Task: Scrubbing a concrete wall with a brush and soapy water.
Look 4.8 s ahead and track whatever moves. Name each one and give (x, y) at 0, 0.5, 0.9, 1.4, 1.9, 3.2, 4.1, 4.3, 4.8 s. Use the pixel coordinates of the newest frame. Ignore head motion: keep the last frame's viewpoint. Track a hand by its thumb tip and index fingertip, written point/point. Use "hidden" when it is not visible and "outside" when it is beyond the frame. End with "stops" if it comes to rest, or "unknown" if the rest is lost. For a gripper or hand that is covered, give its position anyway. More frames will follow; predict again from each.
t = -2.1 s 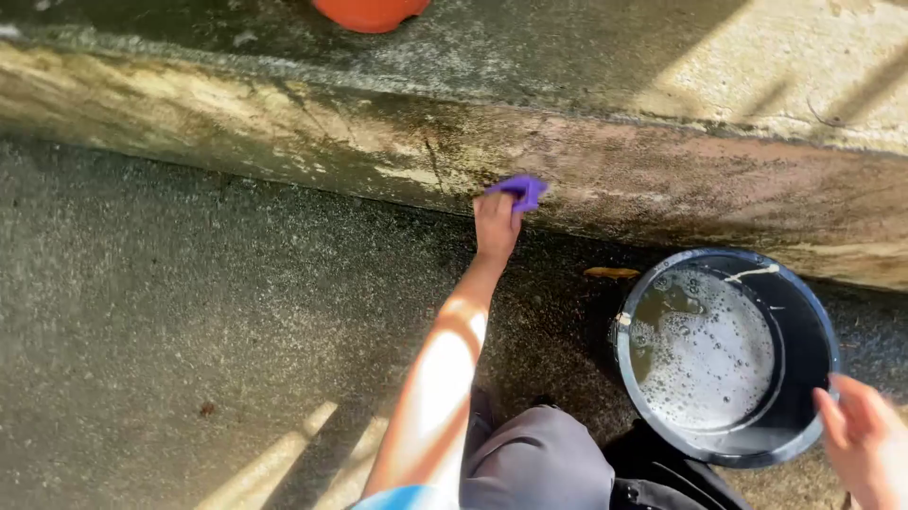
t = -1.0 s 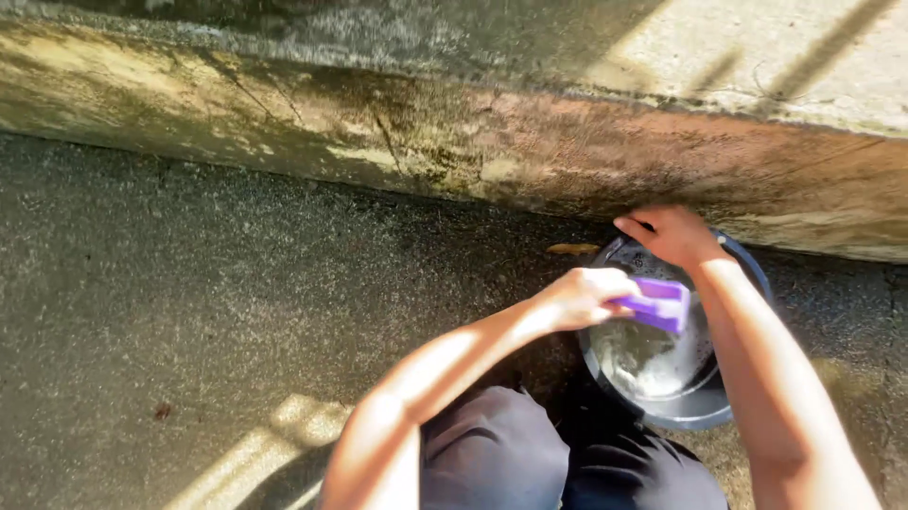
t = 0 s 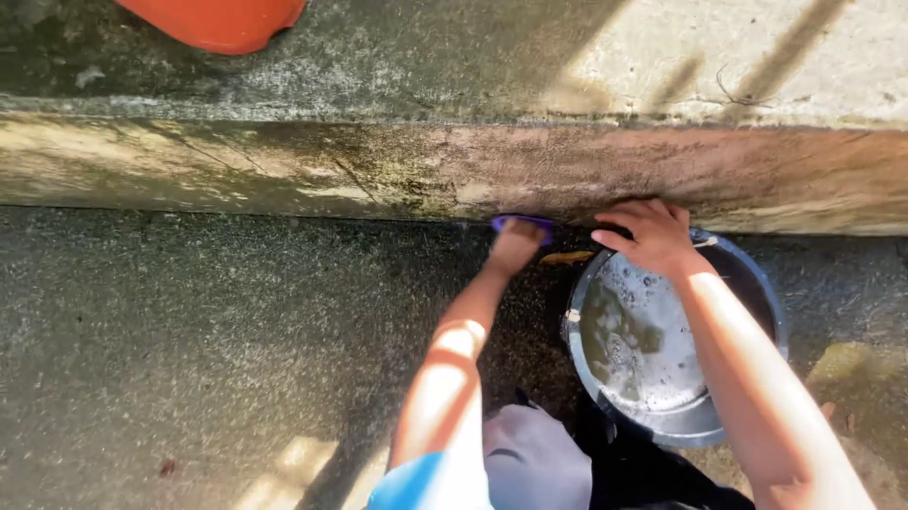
purple scrub brush: (524, 228) (532, 221) (588, 263) (613, 298) (637, 330) (322, 139) (376, 135) (285, 129) (404, 194)
left hand: (524, 242)/(528, 236) (529, 233)/(533, 227) (571, 274)/(570, 276) (629, 355)/(647, 340) (616, 352)/(627, 337) (373, 140)/(352, 133) (362, 135)/(364, 133) (336, 121)/(337, 121) (424, 178)/(424, 179)
right hand: (596, 246)/(599, 231) (599, 262)/(604, 222) (618, 264)/(617, 227) (622, 329)/(616, 310) (646, 341)/(659, 320) (587, 260)/(671, 233) (553, 249)/(630, 214) (547, 255)/(622, 216) (550, 241)/(618, 205)

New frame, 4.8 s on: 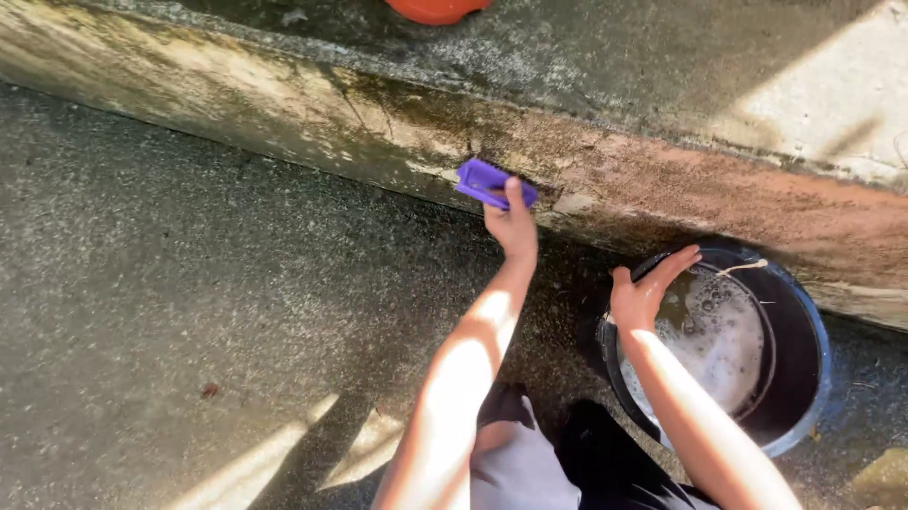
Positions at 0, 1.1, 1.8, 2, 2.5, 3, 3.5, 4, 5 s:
purple scrub brush: (495, 186) (696, 318) (545, 146) (506, 203) (517, 164) (543, 131) (513, 104) (672, 302) (698, 318)
left hand: (519, 174)/(517, 175) (668, 317)/(672, 309) (561, 171)/(544, 163) (529, 203)/(508, 199) (538, 176)/(516, 183) (551, 146)/(522, 137) (488, 112)/(465, 109) (665, 328)/(654, 289) (683, 328)/(704, 299)
right hand: (625, 260)/(703, 237) (697, 307)/(690, 295) (644, 247)/(654, 223) (645, 246)/(654, 228) (650, 238)/(721, 220) (665, 240)/(724, 242) (654, 243)/(717, 238) (658, 327)/(707, 266) (687, 330)/(694, 302)

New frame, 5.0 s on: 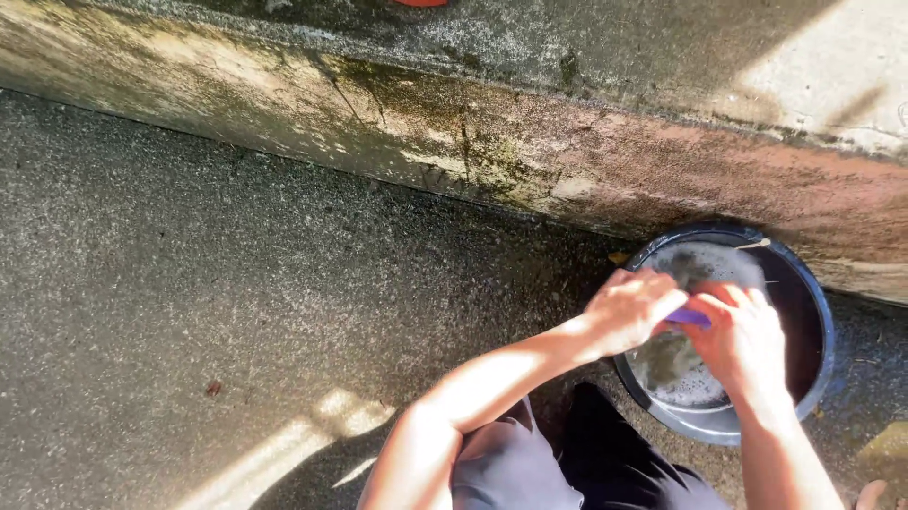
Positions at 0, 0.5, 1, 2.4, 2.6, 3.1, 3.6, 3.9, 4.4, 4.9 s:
purple scrub brush: (685, 315) (530, 204) (484, 221) (491, 156) (480, 157) (467, 177) (511, 232) (540, 232) (589, 255) (688, 329)
left hand: (670, 324)/(691, 295) (521, 214)/(522, 210) (504, 217)/(496, 220) (498, 173)/(475, 183) (492, 160)/(490, 167) (499, 167)/(479, 162) (510, 204)/(517, 205) (530, 211)/(539, 222) (582, 238)/(585, 253) (668, 330)/(673, 313)
right hand: (675, 326)/(682, 298) (631, 248)/(626, 244) (632, 251)/(623, 252) (628, 256)/(621, 260) (634, 254)/(626, 256) (634, 254)/(627, 256) (639, 253)/(633, 257) (638, 247)/(634, 252) (642, 252)/(634, 254) (712, 248)/(702, 238)

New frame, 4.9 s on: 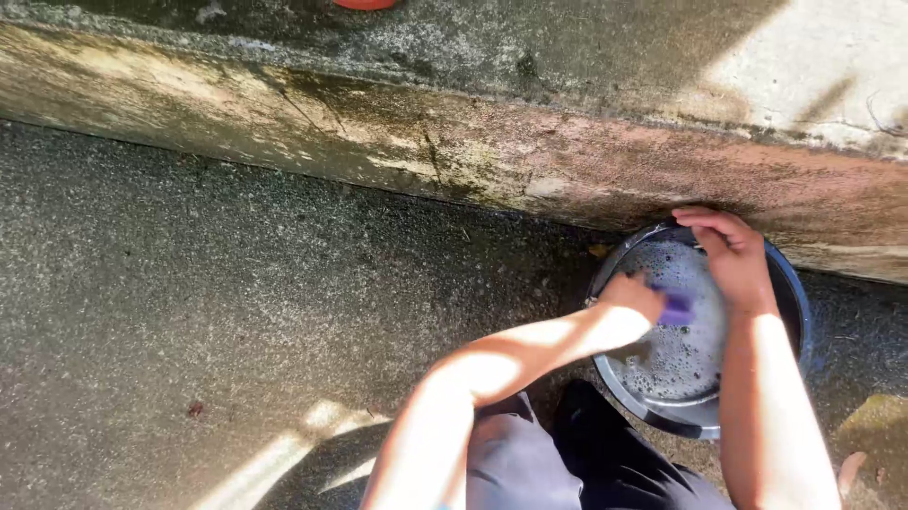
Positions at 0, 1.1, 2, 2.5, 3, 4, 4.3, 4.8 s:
purple scrub brush: (667, 307) (490, 215) (463, 208) (455, 202) (427, 203) (487, 212) (482, 211) (493, 199)
left hand: (647, 309)/(652, 292) (489, 229)/(502, 218) (462, 223)/(480, 211) (460, 216)/(473, 207) (434, 219)/(446, 215) (472, 225)/(487, 216) (462, 224)/(478, 216) (474, 210)/(488, 203)
right hand: (685, 225)/(675, 216) (676, 218)/(664, 208) (703, 230)/(682, 196) (726, 227)/(693, 197) (725, 232)/(695, 204) (742, 218)/(712, 209) (737, 223)/(707, 209) (737, 215)/(705, 203)

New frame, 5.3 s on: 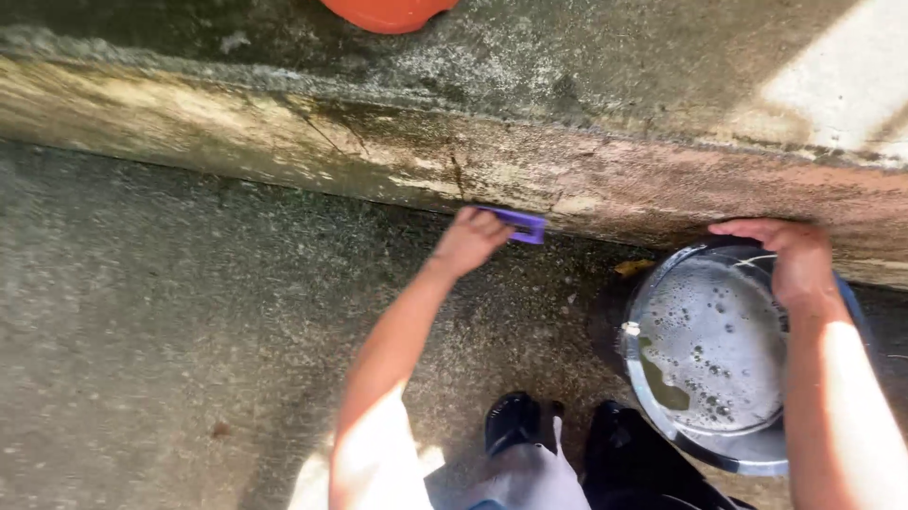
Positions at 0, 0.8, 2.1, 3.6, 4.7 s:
purple scrub brush: (509, 224) (608, 296) (709, 293) (500, 235) (523, 229)
left hand: (476, 238)/(495, 228) (589, 299)/(590, 301) (712, 328)/(692, 297) (533, 240)/(525, 230) (543, 245)/(536, 235)
right hand: (764, 245)/(727, 232) (639, 331)/(651, 282) (695, 333)/(699, 302) (641, 252)/(625, 248) (643, 248)/(624, 249)

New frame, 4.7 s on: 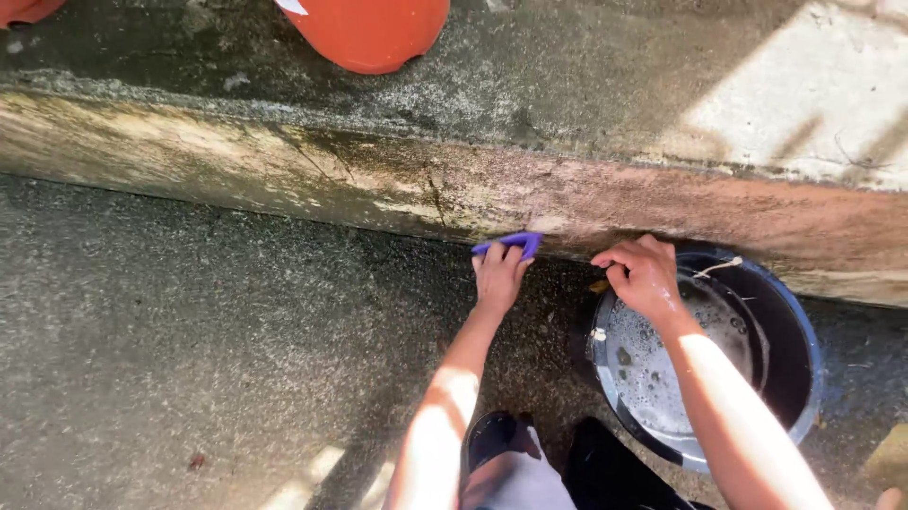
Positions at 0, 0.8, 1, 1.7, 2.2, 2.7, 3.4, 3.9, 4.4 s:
purple scrub brush: (508, 246) (679, 365) (670, 348) (635, 279) (513, 240) (462, 229) (428, 222) (393, 199) (380, 167)
left hand: (527, 261)/(521, 252) (656, 367)/(688, 332) (673, 344)/(668, 334) (650, 310)/(645, 314) (521, 244)/(512, 238) (474, 227)/(471, 236) (438, 215)/(439, 215) (387, 198)/(396, 194) (391, 165)/(389, 179)
right hand: (617, 261)/(600, 262) (655, 348)/(656, 324) (653, 359)/(650, 350) (672, 315)/(674, 294) (608, 268)/(601, 269) (604, 264)/(604, 274) (605, 253)/(603, 262) (609, 255)/(608, 263) (614, 250)/(614, 260)

